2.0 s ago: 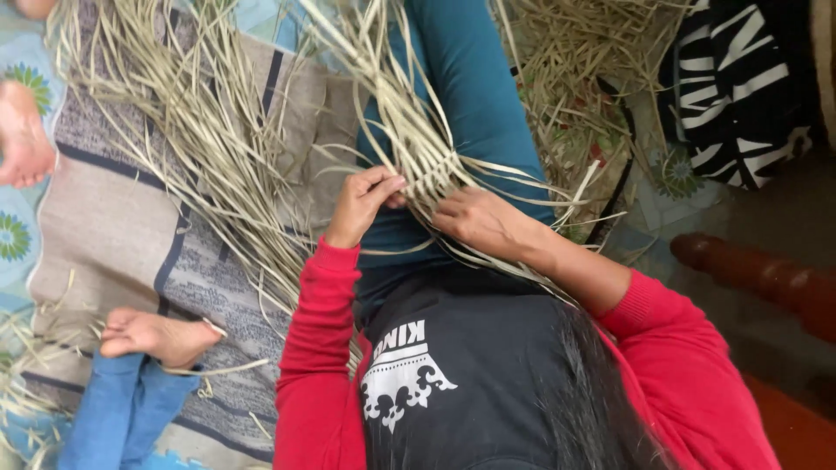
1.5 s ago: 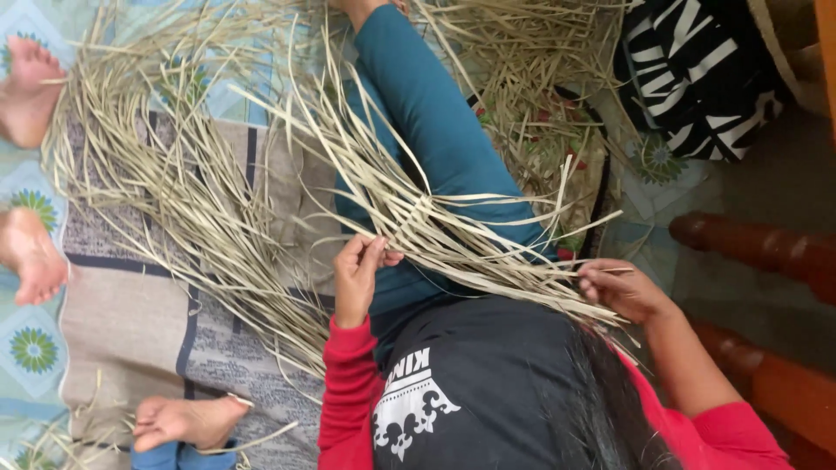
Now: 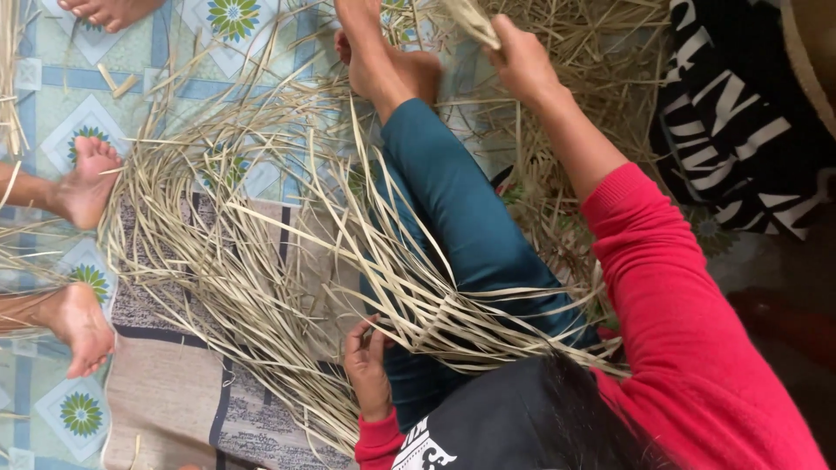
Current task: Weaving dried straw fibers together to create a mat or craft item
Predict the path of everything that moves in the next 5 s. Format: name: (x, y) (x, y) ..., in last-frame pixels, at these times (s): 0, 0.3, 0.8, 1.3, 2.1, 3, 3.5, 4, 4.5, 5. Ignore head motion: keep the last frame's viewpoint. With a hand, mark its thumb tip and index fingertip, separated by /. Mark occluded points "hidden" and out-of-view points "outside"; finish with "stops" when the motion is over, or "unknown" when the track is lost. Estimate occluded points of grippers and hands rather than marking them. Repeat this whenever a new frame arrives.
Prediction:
partly woven straw piece: (432, 320) (437, 316) (442, 304) stops
small bundle of straw strips: (470, 18) (392, 93) (391, 82) stops
single straw strip: hidden hidden hidden hidden (464, 206) (430, 255) (403, 262) (421, 280) (444, 283) (455, 273)
left hand: (382, 333)/(375, 316) (388, 335)/(376, 317) (358, 336)/(330, 324) (360, 334)/(332, 323) (330, 248)/(318, 191) (364, 295)/(373, 275) (348, 287)/(342, 273) (408, 287)/(404, 285) (440, 290)/(436, 274) (458, 285)/(456, 279)
right hand: (488, 52)/(495, 38) (397, 136)/(383, 71) (530, 43)/(530, 39) (593, 48)/(594, 47) (586, 186)/(562, 194) (473, 243)/(465, 245) (460, 248)/(448, 243) (432, 273)/(427, 270) (465, 286)/(462, 287) (478, 261)/(483, 253)

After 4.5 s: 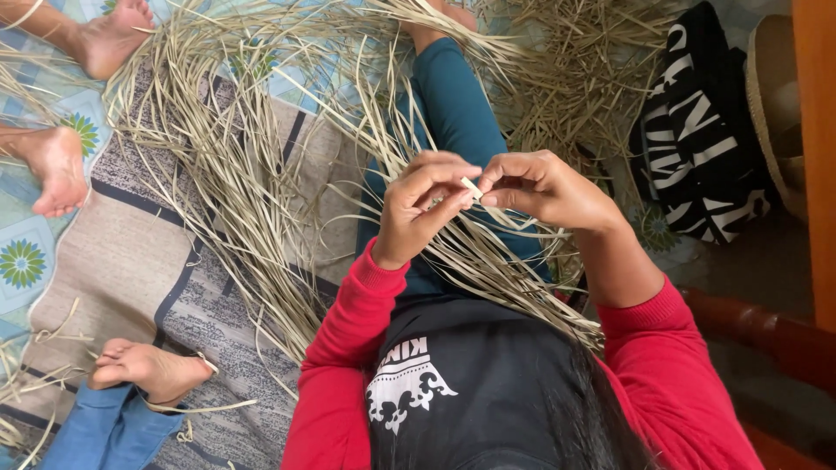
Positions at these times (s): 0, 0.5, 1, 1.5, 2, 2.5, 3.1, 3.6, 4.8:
single straw strip: (472, 188) (485, 183) (524, 182) (493, 201) (472, 130) (459, 117) (446, 104) (411, 88) (358, 94)
left hand: (467, 192)/(473, 170) (484, 195)/(487, 185) (464, 222)/(461, 235) (429, 247)/(427, 255) (330, 196)/(336, 195) (406, 197)/(414, 202) (419, 211)/(430, 208) (430, 212)/(439, 221) (323, 210)/(328, 188)
right hand: (487, 201)/(485, 200) (508, 180)/(516, 174) (474, 213)/(468, 212) (549, 164)/(546, 168) (707, 137)/(689, 132) (459, 206)/(441, 186) (447, 212)/(449, 207) (465, 211)/(462, 212) (618, 117)/(612, 121)

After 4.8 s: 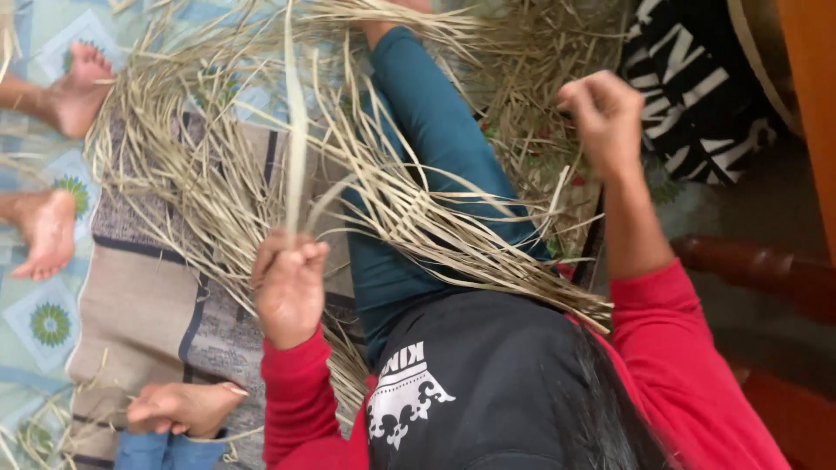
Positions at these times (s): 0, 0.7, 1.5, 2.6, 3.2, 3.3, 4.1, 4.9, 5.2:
partly woven straw piece: (411, 215) (411, 215) (411, 215) (411, 215) (411, 215) (411, 215) (411, 215) (399, 230) (383, 223)
single straw strip: (297, 144) (404, 225) (402, 250) (379, 238) (391, 247) (386, 240) (428, 177) (426, 154) (392, 174)
left hand: (291, 257)/(289, 237) (338, 298)/(345, 306) (349, 273)/(355, 274) (380, 243)/(378, 251) (374, 259)/(375, 255) (363, 250)/(371, 247) (377, 236)/(364, 237) (382, 238)/(377, 241) (378, 243)/(374, 253)
right hand: (570, 93)/(565, 98) (485, 154)/(469, 159) (469, 212)/(476, 232) (388, 241)/(383, 239) (411, 239)/(406, 241) (400, 232)/(397, 230) (390, 219)/(389, 216) (383, 228)/(374, 203) (376, 246)/(372, 237)

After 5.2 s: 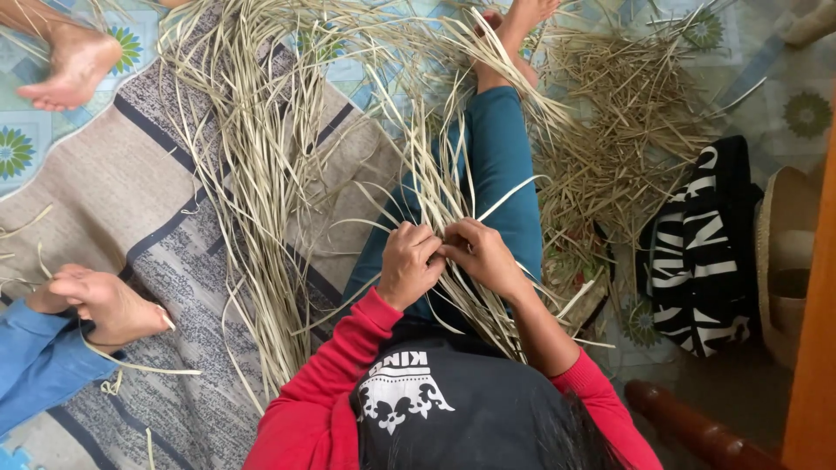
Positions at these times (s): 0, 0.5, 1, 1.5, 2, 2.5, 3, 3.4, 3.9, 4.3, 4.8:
partly woven straw piece: (445, 235) (451, 246) (454, 252) (452, 251) (456, 250) (451, 245) (441, 244) (445, 244) (451, 251) stops
single straw strip: (499, 204) (514, 229) (518, 231) (519, 231) (524, 231) (523, 217) (503, 201) (516, 227) (521, 234) (516, 243) (516, 238)
right hand: (442, 250)/(444, 240) (447, 264)/(446, 261) (459, 270)/(459, 273) (456, 260)/(456, 264) (467, 252)/(466, 259) (461, 240)/(461, 241) (448, 245)/(452, 245) (449, 270)/(454, 267) (479, 285)/(493, 279) (444, 273)/(460, 266) (452, 269)/(460, 267)

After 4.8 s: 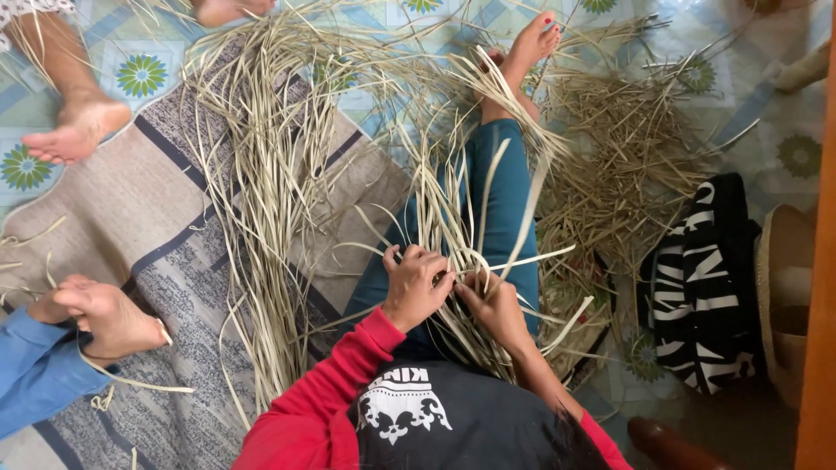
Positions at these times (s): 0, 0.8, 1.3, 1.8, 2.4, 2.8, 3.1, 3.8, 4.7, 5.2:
right hand: (457, 291)/(465, 290) (460, 290)/(461, 295) (479, 249)/(479, 247) (474, 271)/(475, 265) (505, 295)/(510, 290) (466, 275)/(477, 280) (472, 281)/(478, 274) (478, 257)/(477, 249) (467, 296)/(467, 285) (463, 287)/(474, 287)

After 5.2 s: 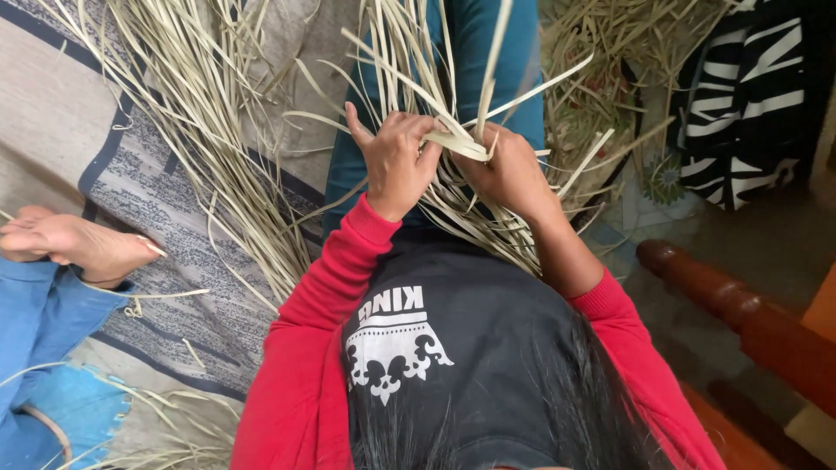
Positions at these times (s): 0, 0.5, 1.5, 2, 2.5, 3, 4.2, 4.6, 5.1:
partly woven straw piece: (441, 141) (445, 141) (451, 145) (450, 140) (449, 146) (457, 145) (465, 141) stops
single straw strip: (525, 97) (526, 90) (555, 73) (551, 72) (529, 93) hidden (542, 85) hidden hidden
left hand: (434, 129)/(442, 133) (445, 126)/(436, 139) (456, 147)/(444, 130) (464, 128)/(442, 137) (450, 136)/(448, 135) (454, 128)/(449, 133) (477, 129)/(466, 129) (479, 121)/(468, 127) (478, 129)/(474, 122)
right hand: (452, 159)/(468, 153) (444, 159)/(456, 147) (466, 139)/(460, 121) (454, 125)/(465, 127) (466, 172)/(461, 151) (499, 147)/(500, 134) (514, 106)/(510, 90) (499, 160)/(497, 167) (451, 219)/(498, 112)

